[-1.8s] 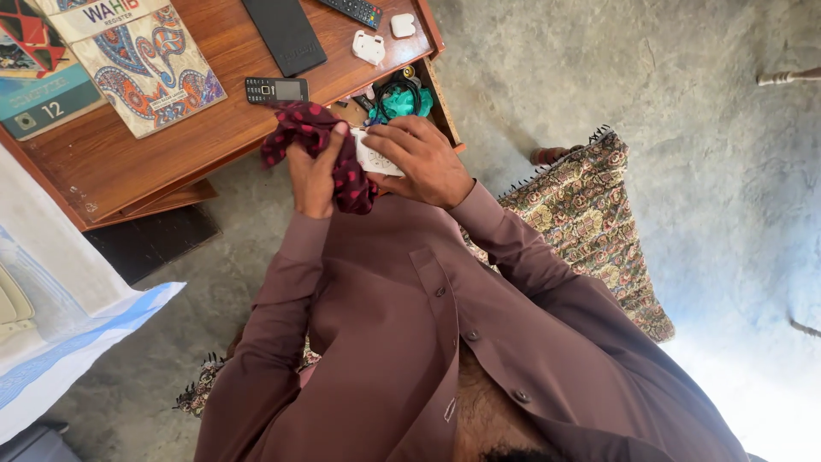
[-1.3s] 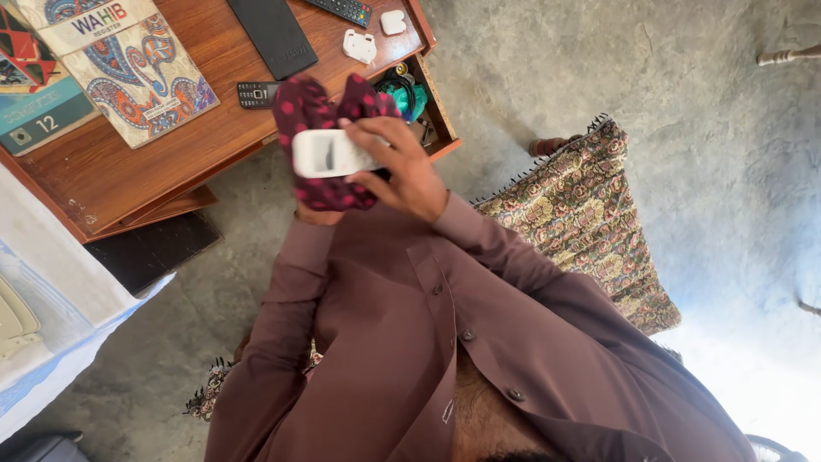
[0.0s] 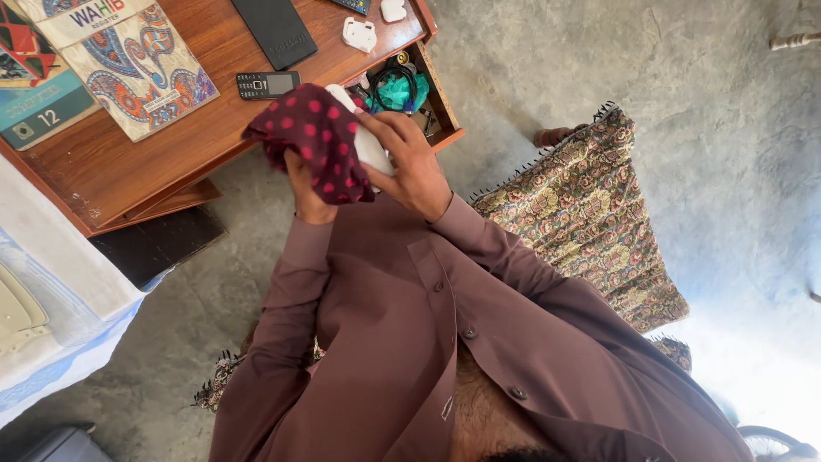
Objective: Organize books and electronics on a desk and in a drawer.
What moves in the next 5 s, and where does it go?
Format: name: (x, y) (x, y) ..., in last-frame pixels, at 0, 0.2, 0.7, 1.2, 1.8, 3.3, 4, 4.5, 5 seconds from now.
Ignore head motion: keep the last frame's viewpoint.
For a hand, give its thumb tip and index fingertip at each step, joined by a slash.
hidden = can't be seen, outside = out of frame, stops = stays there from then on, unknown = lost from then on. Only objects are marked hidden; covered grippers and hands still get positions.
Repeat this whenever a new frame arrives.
maroon polka-dot cloth: (312, 139) (313, 145) (299, 150) (306, 145) (217, 55) (192, 88) stops
white AC remote: (363, 133) (365, 134) (369, 112) (386, 137) (399, 84) (429, 45) (357, 143) (386, 74) (386, 89)
left hand: (320, 145)/(319, 124) (298, 148)/(311, 114) (279, 150)/(305, 118) (278, 145)/(305, 118) (240, 49)/(213, 39) (399, 143)/(396, 109) (360, 169)/(352, 134) (315, 159)/(303, 141) (285, 168)/(271, 155)
right hand: (363, 167)/(361, 112) (363, 173)/(353, 115) (379, 159)/(368, 112) (379, 188)/(357, 151) (403, 171)/(401, 136) (433, 140)/(441, 97) (410, 150)/(412, 145) (416, 110)/(418, 107) (405, 115)/(412, 116)

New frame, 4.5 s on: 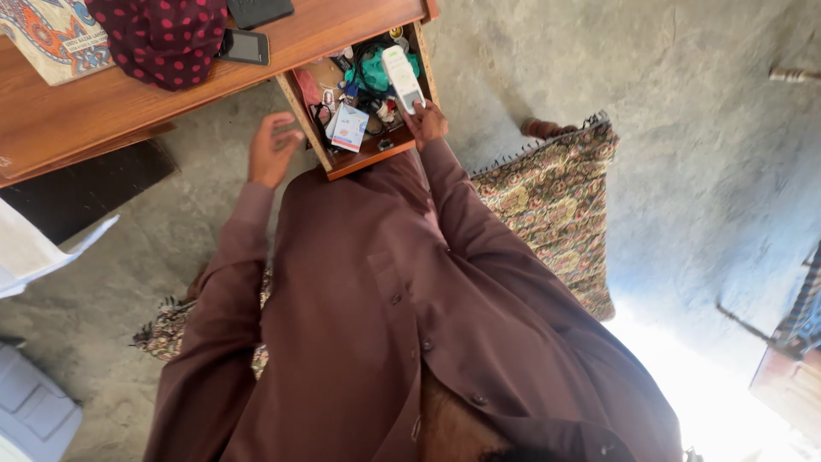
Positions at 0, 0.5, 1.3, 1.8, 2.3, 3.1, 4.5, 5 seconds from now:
maroon polka-dot cloth: (160, 36) (160, 36) (166, 64) (169, 41) (323, 113) (363, 185) (381, 197) (385, 225)
white AC remote: (403, 78) (414, 96) stops
white earbuds case: (413, 11) (413, 11) (371, 46) (346, 110) (176, 263) (365, 443) outside outside
left hand: (300, 137)/(289, 115) (265, 142)/(250, 125) (236, 100)/(183, 56) (183, 68)/(145, 49) (307, 129)/(319, 108) (372, 174)/(374, 139) (358, 172)/(381, 163) (374, 188)/(386, 179)
right hand: (415, 101)/(417, 97) (400, 100)/(408, 103) (385, 62)/(402, 36) (379, 125)/(385, 91) (345, 144)/(340, 92) (385, 204)/(372, 158) (385, 214)/(388, 173) (393, 206)/(389, 170)

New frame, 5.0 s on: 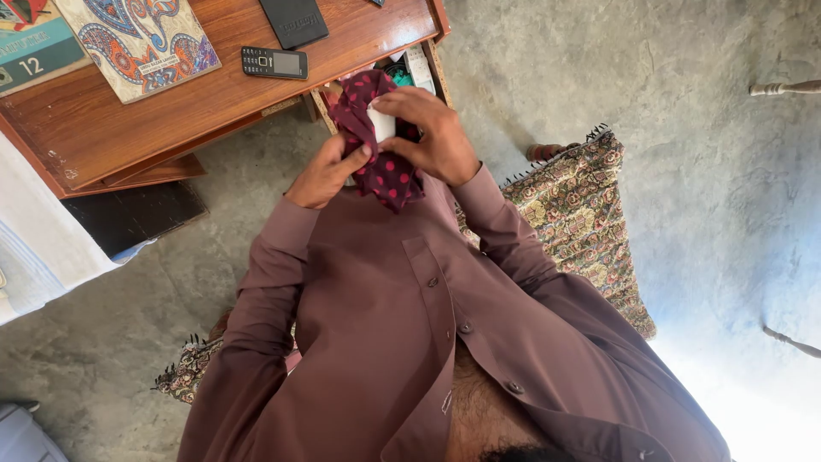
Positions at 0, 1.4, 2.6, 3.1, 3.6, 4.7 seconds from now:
maroon polka-dot cloth: (372, 139) (352, 120) (359, 127) (354, 129) (289, 131) (257, 153)
white earbuds case: (381, 124) (380, 149) (374, 141) (366, 135) (412, 138) hidden
left hand: (364, 146)/(376, 142) (371, 149)/(367, 140) (367, 142)/(369, 133) (351, 143)/(361, 129) (273, 128)/(277, 113) (242, 163)/(240, 153)
right hand: (382, 151)/(375, 108) (378, 165)/(363, 128) (372, 160)/(367, 120) (369, 159)/(360, 118) (419, 134)/(411, 126) (363, 71)/(365, 66)

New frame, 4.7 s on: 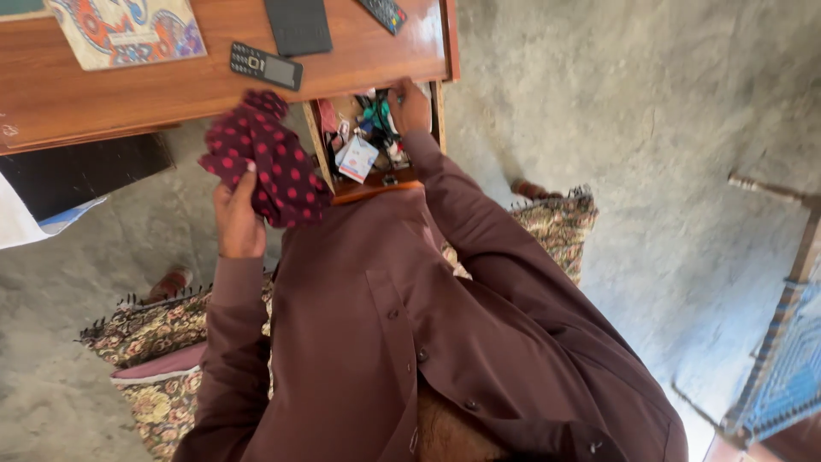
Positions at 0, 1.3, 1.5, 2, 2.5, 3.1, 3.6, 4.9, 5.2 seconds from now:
maroon polka-dot cloth: (266, 160) (272, 84) (280, 88) (254, 89) (311, 91) (337, 87) (343, 98) (217, 110) (207, 97)
black TV remote: (384, 13) (280, 61) (295, 105) (319, 131) (335, 156) (279, 172) (281, 177) (263, 136) (271, 146)
left hand: (248, 169)/(249, 156) (294, 134)/(302, 93) (285, 143)/(287, 104) (275, 147)/(270, 106) (321, 167)/(329, 140) (330, 186)/(345, 181) (311, 176)/(322, 149) (248, 137)/(247, 112) (246, 149)/(246, 119)
right hand: (391, 91)/(395, 86) (318, 122)/(304, 76) (330, 148)/(314, 107) (351, 171)/(336, 133) (326, 176)/(349, 125) (277, 197)/(266, 157) (285, 201)/(267, 170) (264, 200)/(285, 133) (257, 209)/(288, 132)

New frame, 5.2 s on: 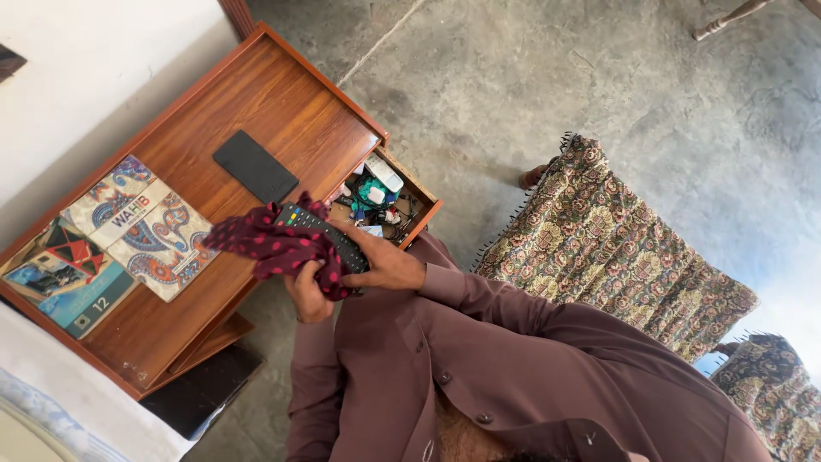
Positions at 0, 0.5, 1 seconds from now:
maroon polka-dot cloth: (276, 246) (342, 235) (359, 240)
black TV remote: (323, 236) (350, 228) (343, 211)
left hand: (318, 261)/(305, 242) (352, 252)/(339, 225) (382, 253)/(379, 229)
right hand: (344, 284)/(328, 221) (379, 250)/(355, 212) (373, 234)/(352, 204)

